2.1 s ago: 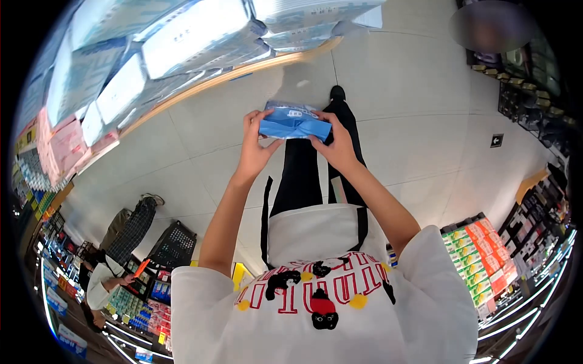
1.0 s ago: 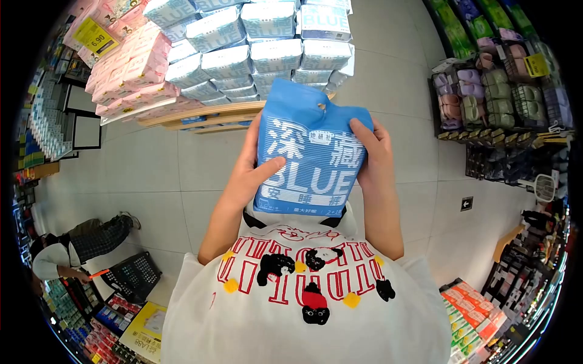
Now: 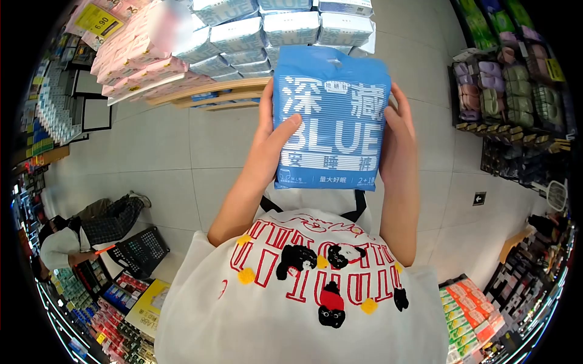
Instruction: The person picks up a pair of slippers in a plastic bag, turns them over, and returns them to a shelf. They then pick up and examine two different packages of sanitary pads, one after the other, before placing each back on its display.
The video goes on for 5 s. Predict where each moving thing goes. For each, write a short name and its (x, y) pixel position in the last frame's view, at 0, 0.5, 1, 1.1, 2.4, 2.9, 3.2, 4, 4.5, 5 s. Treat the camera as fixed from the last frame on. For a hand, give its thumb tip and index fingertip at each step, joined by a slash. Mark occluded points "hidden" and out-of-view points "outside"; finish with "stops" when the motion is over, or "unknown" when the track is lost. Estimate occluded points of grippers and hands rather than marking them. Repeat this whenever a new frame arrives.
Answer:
dark blue sanitary pants package: (330, 121) (313, 115) (307, 120) (306, 122) (323, 123) (316, 139) (316, 135) (313, 129) (314, 134) (318, 137)
left hand: (297, 114)/(277, 81) (278, 114)/(251, 78) (271, 120)/(246, 81) (270, 121)/(247, 84) (286, 112)/(265, 85) (277, 134)/(279, 91) (273, 150)/(277, 103) (272, 167)/(286, 107) (270, 162)/(283, 113) (276, 166)/(287, 116)
right hand: (389, 105)/(390, 81) (358, 138)/(366, 101) (353, 143)/(362, 104) (354, 143)/(358, 106) (362, 142)/(368, 104) (365, 153)/(364, 104) (367, 141)/(357, 108) (370, 136)/(355, 106) (371, 143)/(357, 110) (377, 155)/(364, 116)

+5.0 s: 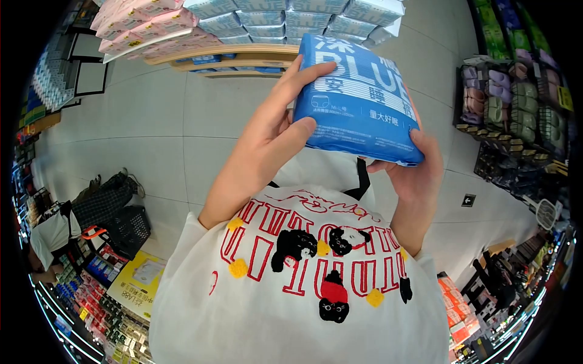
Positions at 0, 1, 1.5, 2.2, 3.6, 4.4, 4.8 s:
dark blue sanitary pants package: (356, 100) (374, 100) (374, 113) (377, 94) (502, 79) (505, 111) (501, 132)
left hand: (309, 124)/(331, 69) (331, 135)/(352, 66) (320, 153)/(352, 81) (331, 134)/(356, 65) (509, 105)/(478, 71) (514, 105)/(494, 69) (501, 137)/(504, 84)
right hand: (416, 131)/(397, 91) (429, 131)/(414, 92) (430, 141)/(417, 106) (434, 115)/(414, 87) (498, 119)/(515, 98) (502, 143)/(502, 122) (495, 164)/(497, 141)

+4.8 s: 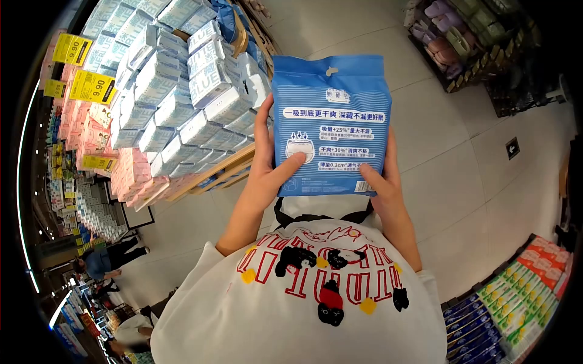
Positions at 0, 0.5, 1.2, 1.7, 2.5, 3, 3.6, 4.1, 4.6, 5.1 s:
dark blue sanitary pants package: (332, 127) (272, 197) (261, 225) (228, 175) (194, 163) (175, 194) (163, 207) (171, 198) (157, 152) (157, 135)
left hand: (302, 150)/(270, 93) (254, 225)/(220, 187) (247, 252)/(215, 216) (218, 202)/(188, 173) (185, 186)/(169, 166) (163, 212)/(157, 190) (152, 220)/(146, 195) (155, 208)/(157, 187) (149, 167)/(151, 150) (145, 170)/(176, 123)
right hand: (363, 162)/(378, 119) (304, 216)/(315, 164) (289, 244)/(300, 193) (254, 184)/(265, 147) (210, 163)/(223, 131) (183, 192)/(198, 169) (170, 209)/(180, 183) (176, 199)/(187, 173) (161, 181)/(163, 131) (161, 183)/(137, 118)

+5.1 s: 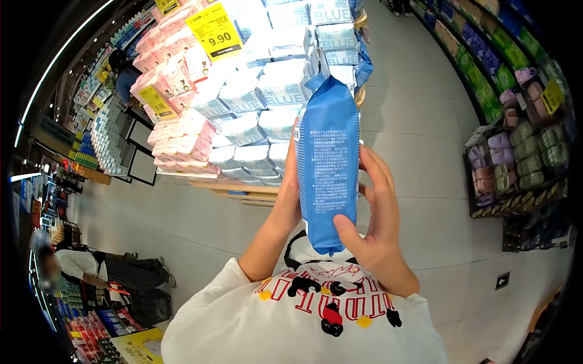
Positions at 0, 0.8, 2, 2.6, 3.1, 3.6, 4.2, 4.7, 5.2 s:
dark blue sanitary pants package: (328, 162) (349, 181) (352, 162) (350, 172) (341, 220) (301, 247) (293, 238) (291, 212) (290, 202)
left hand: (276, 175)/(314, 150) (301, 203)/(335, 166) (337, 185)/(317, 147) (335, 195)/(313, 160) (327, 232)/(321, 209) (286, 254)/(282, 237) (277, 243)/(269, 232) (291, 296)/(278, 295) (295, 292)/(282, 295)
right hand: (336, 216)/(364, 151) (365, 248)/(390, 183) (385, 186)/(393, 151) (371, 197)/(383, 165) (348, 233)/(353, 213) (300, 254)/(305, 236) (292, 240)/(289, 228) (289, 218)/(292, 208) (292, 209)/(291, 200)

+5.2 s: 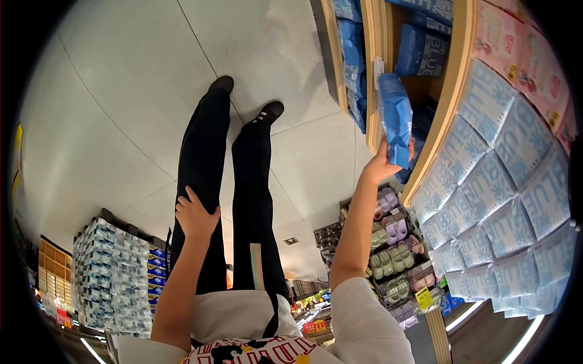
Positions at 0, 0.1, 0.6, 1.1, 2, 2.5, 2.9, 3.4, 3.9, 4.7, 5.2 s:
dark blue sanitary pants package: (395, 118) (397, 114) (394, 146) (398, 141) (387, 136) (387, 136) (387, 136) (387, 136) hidden hidden hidden
left hand: (215, 206)/(185, 186) (216, 204)/(186, 184) (220, 199)/(193, 180) (226, 199)/(201, 181) (220, 213)/(206, 187) (127, 232)/(123, 219) (189, 223)/(184, 196) (169, 215)/(158, 196) (169, 245)/(155, 217) (494, 352)/(518, 344) unknown
right hand: (385, 135)/(405, 136) (390, 130)/(409, 132) (385, 161)/(397, 162) (393, 157)/(401, 156) (294, 222)/(292, 217) (305, 241)/(305, 228) (291, 260)/(290, 251) (291, 248)/(290, 238) (299, 219)/(298, 214) (334, 245)/(335, 236) (472, 317)/(480, 309)

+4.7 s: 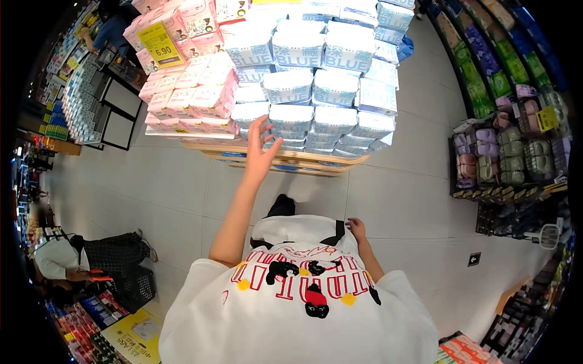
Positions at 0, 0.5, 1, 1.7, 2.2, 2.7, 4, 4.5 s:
pale blue sanitary pad pack: (249, 114) (249, 114) (249, 114) (249, 114) (250, 115) (251, 125) (242, 137) (254, 139)
left hand: (280, 138)/(268, 116) (272, 94)/(266, 79) (259, 97)/(257, 86) (242, 141)/(241, 133) (225, 130)/(223, 113) (227, 130)/(220, 108) (206, 125)/(209, 109) (225, 153)/(214, 95)
right hand: (349, 219)/(347, 216) (334, 136)/(340, 122) (292, 133)/(295, 119) (251, 122)/(244, 110) (250, 124)/(243, 101) (256, 127)/(245, 112) (238, 143)/(253, 99) (249, 144)/(275, 101)

